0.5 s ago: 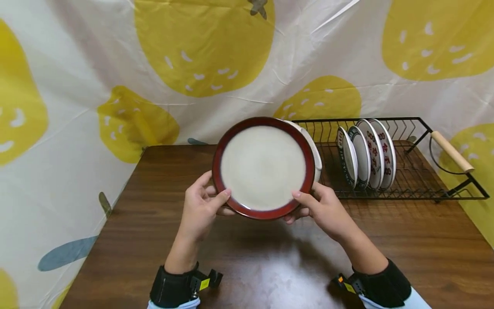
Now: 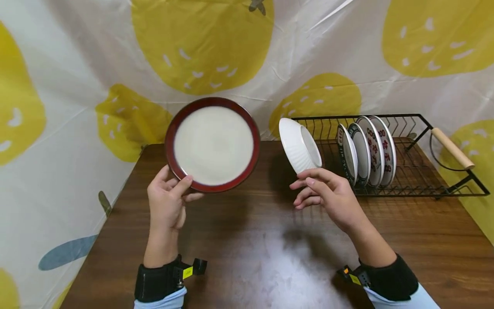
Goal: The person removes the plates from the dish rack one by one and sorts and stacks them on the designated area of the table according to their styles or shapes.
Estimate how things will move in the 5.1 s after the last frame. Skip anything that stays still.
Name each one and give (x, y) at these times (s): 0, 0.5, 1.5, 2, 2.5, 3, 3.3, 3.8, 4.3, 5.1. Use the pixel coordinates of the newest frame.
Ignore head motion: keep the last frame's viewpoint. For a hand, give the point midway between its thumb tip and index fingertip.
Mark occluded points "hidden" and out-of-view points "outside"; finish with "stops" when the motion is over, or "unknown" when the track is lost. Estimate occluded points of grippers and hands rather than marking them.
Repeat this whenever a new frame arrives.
cream plate with dark red rim: (213, 144) (185, 160) (180, 180) (181, 182) stops
petal-patterned dish with brown rim: (299, 149) (299, 149) (299, 149) (299, 149) (299, 149) (299, 149) (304, 150) (315, 144) (324, 138) (324, 130)
left hand: (188, 165) (168, 175) (164, 194) (163, 197) (172, 178) (196, 175) (197, 176) (203, 179) (207, 179) (208, 179)
right hand: (293, 178) (292, 179) (296, 178) (295, 178) (300, 176) (295, 164) (295, 158) (308, 150) (322, 149) (328, 141)

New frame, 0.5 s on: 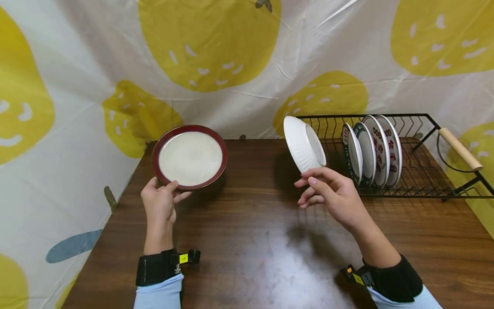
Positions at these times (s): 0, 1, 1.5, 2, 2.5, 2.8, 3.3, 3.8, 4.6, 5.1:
cream plate with dark red rim: (190, 157) (185, 177) (186, 179) stops
petal-patterned dish with brown rim: (304, 148) (304, 148) (304, 148) (304, 148) (304, 148) (308, 149) (319, 143) (329, 137) (330, 129) (335, 121)
left hand: (173, 172) (169, 190) (168, 194) (176, 175) (201, 172) (202, 173) (207, 176) (211, 177) (212, 176) (215, 175)
right hand: (296, 177) (300, 177) (299, 177) (304, 175) (299, 163) (299, 157) (312, 149) (327, 148) (333, 140) (344, 133)

